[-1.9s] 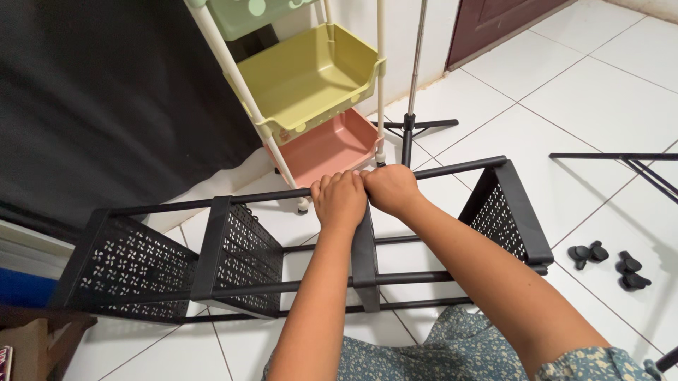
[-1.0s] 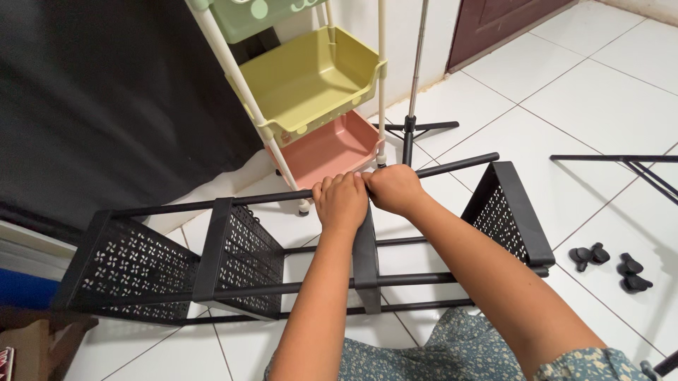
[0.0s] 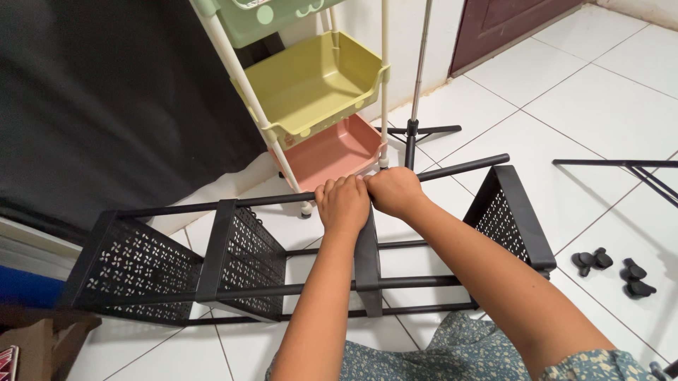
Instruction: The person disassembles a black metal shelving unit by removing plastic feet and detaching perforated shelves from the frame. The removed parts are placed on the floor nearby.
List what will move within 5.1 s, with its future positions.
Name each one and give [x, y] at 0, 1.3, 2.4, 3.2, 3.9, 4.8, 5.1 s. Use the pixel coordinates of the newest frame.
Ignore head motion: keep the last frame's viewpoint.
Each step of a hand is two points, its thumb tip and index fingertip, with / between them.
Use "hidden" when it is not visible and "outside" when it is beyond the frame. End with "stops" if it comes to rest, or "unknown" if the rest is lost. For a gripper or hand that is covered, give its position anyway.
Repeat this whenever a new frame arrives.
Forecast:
short black tube: [441, 173] [440, 171] [486, 165] [625, 201] [619, 282] [606, 279] [606, 288]
left hand: [358, 178]/[357, 188] [359, 179]/[358, 188] [444, 195]/[446, 190] [623, 244]/[620, 253] [606, 307]/[601, 302] [586, 307]/[593, 290] [605, 314]/[612, 290]
right hand: [375, 189]/[377, 194] [380, 191]/[379, 192] [479, 223]/[453, 218] [627, 293]/[628, 265] [603, 312]/[621, 306] [598, 318]/[606, 299] [610, 315]/[621, 290]

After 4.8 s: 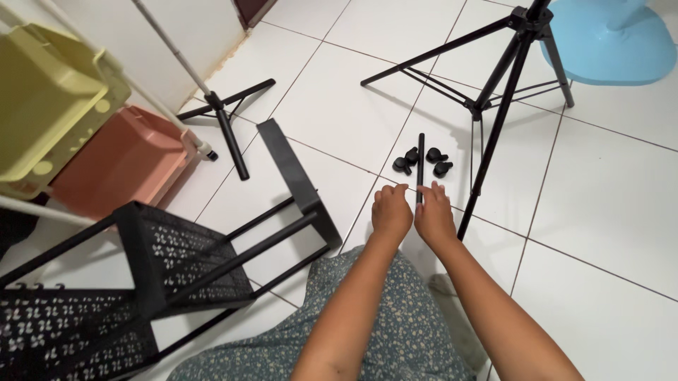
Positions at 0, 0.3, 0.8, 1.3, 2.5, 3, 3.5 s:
left hand: [404, 204]/[405, 186] [401, 209]/[399, 187] [333, 217]/[321, 197] [261, 240]/[248, 224] [179, 263]/[139, 248] [165, 255]/[129, 238] [157, 248]/[121, 234]
right hand: [419, 206]/[420, 188] [411, 206]/[412, 182] [343, 210]/[332, 186] [274, 232]/[264, 213] [186, 274]/[187, 270] [183, 274]/[189, 269] [173, 308]/[182, 280]

